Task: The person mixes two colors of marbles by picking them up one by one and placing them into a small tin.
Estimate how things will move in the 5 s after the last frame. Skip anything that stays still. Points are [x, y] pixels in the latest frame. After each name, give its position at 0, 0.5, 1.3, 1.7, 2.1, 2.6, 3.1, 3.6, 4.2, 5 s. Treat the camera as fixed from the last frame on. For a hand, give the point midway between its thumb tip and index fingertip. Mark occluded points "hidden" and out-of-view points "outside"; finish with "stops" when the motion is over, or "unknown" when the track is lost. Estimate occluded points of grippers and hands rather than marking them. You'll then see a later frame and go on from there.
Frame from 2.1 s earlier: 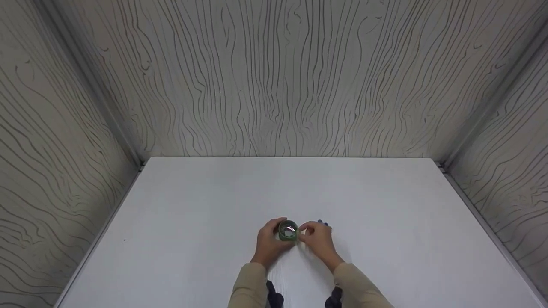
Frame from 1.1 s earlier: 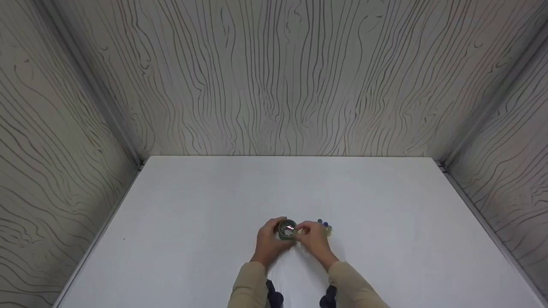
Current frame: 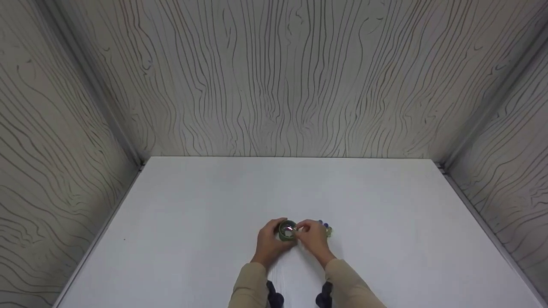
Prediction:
right hand: [301, 238] [301, 238] [302, 241] [305, 243] [310, 244] [321, 244] [327, 245] [330, 245] [330, 246] [330, 251]

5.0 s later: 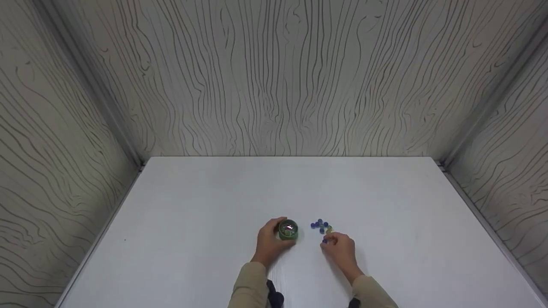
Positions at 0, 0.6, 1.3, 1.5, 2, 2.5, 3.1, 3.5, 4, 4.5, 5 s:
blue glass marble: [325, 240] [325, 241] [326, 241] [325, 240] [322, 238] [320, 237] [316, 235] [312, 234] [309, 232] [307, 232] [305, 230]
right hand: [330, 250] [331, 250] [331, 249] [331, 249] [327, 246] [325, 244] [321, 243] [317, 241] [314, 240] [312, 240] [309, 238]

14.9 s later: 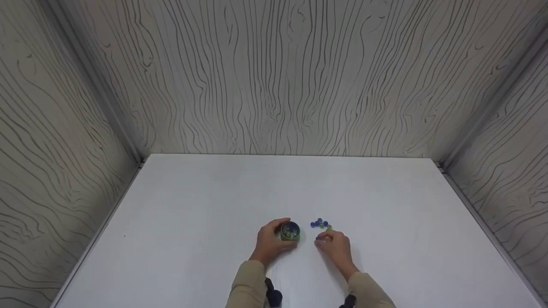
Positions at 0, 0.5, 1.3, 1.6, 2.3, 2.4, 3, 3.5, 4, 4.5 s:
blue glass marble: [319, 239] [317, 237] [310, 233] [307, 232] [304, 229] [303, 229] [299, 229] [297, 229] [296, 229] hidden
right hand: [324, 247] [322, 245] [316, 241] [312, 240] [308, 238] [308, 238] [305, 237] stops

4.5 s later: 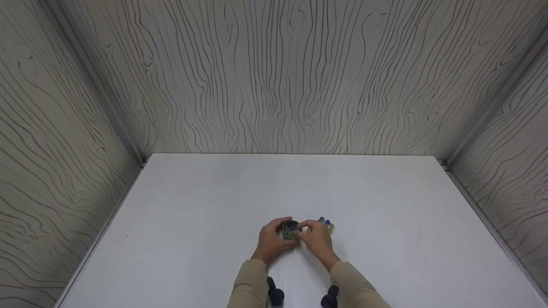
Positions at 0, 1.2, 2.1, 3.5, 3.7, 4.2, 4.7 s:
right hand: [303, 237] [307, 238] [319, 240] [334, 239] stops

